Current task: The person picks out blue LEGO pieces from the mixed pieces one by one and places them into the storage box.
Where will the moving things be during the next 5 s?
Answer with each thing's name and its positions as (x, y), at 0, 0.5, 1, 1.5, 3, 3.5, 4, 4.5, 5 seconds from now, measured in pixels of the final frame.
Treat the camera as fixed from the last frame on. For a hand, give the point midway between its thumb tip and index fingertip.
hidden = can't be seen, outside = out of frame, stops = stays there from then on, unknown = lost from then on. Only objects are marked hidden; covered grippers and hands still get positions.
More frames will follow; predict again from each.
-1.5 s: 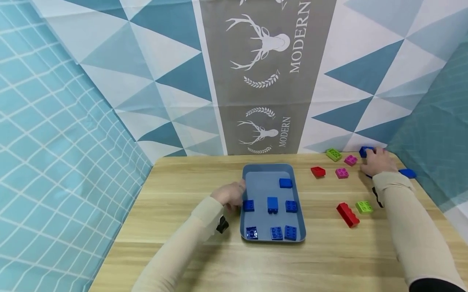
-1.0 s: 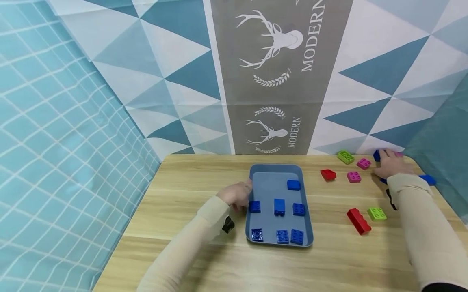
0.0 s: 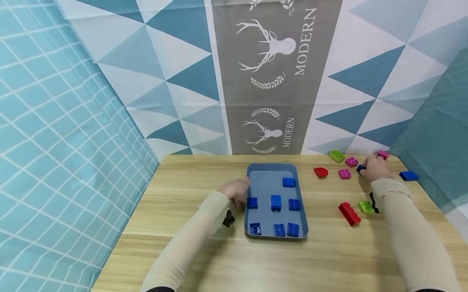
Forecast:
tall blue LEGO brick: (361, 169) (359, 175) (348, 159) (302, 163) (271, 177) stops
right hand: (364, 171) (361, 181) (348, 165) (300, 167) (266, 178) (285, 171) (336, 171) (366, 193) (361, 194)

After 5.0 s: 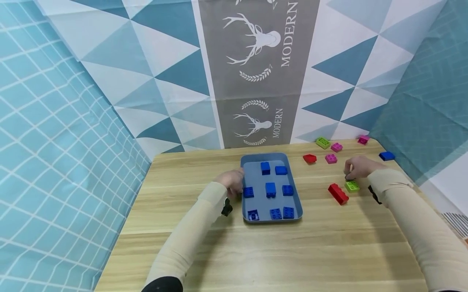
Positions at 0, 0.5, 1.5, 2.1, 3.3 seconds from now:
small blue LEGO brick: (347, 176) (326, 157) (256, 160) (244, 169) (245, 173)
right hand: (347, 177) (322, 160) (253, 160) (242, 173) (318, 146)

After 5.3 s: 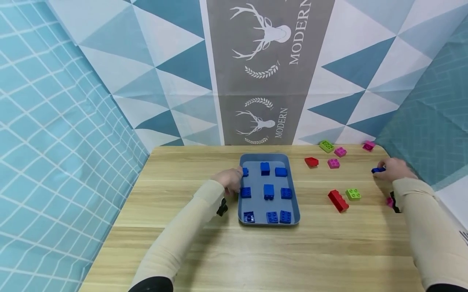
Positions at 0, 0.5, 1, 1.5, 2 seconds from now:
flat blue LEGO brick: hidden (355, 149) (300, 145) (263, 154) (259, 158)

